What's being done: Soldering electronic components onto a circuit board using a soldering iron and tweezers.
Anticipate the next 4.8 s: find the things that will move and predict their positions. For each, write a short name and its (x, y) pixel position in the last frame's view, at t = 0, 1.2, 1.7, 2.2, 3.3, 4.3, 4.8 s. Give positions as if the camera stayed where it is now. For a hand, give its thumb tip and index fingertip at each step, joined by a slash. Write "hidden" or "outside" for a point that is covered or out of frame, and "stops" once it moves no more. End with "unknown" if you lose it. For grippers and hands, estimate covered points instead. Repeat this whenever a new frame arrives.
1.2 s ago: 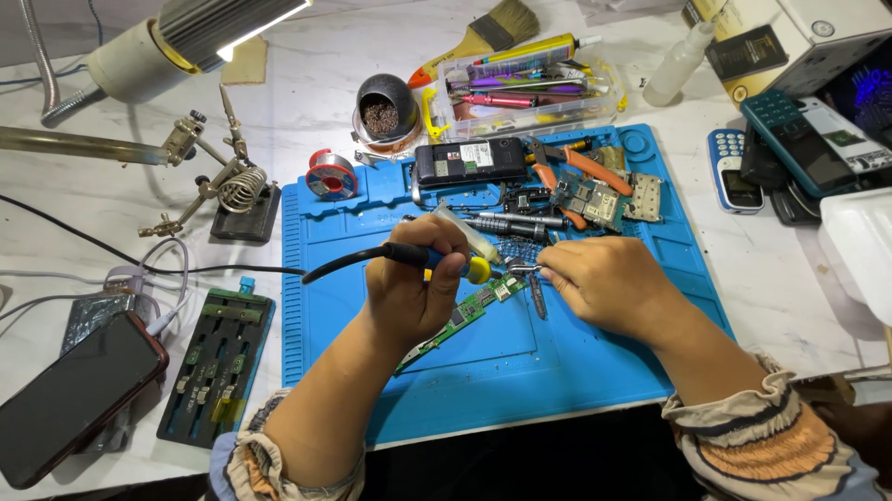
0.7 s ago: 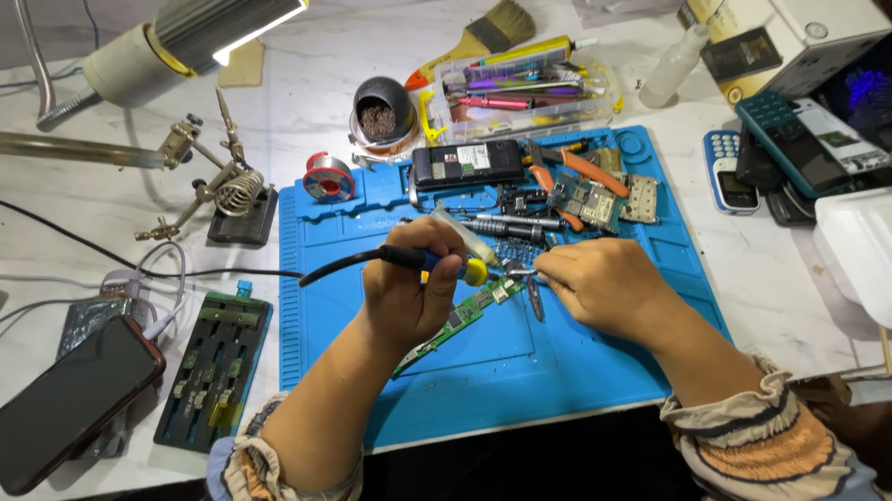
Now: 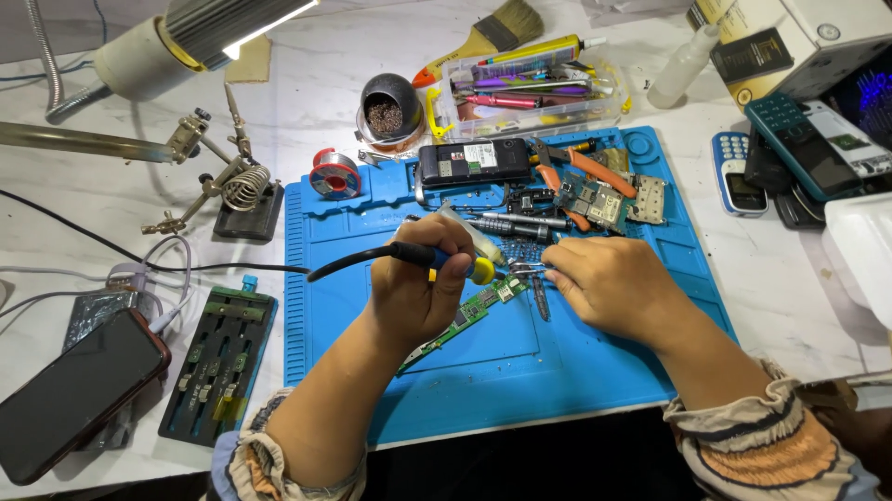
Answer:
metal tweezers: (541, 267) (642, 220) (610, 303) (576, 306) (550, 330) (571, 311) (551, 332)
left hand: (466, 253)/(460, 251) (447, 237)/(447, 229) (454, 247)/(456, 237) (460, 238)/(463, 243) (474, 251)/(474, 249) (471, 243)/(467, 242) (470, 240)/(471, 242)
right hand: (550, 268)/(550, 266) (628, 239)/(645, 219) (597, 315)/(610, 304) (551, 305)/(564, 308) (523, 324)/(534, 332) (544, 305)/(564, 313) (532, 320)/(541, 333)

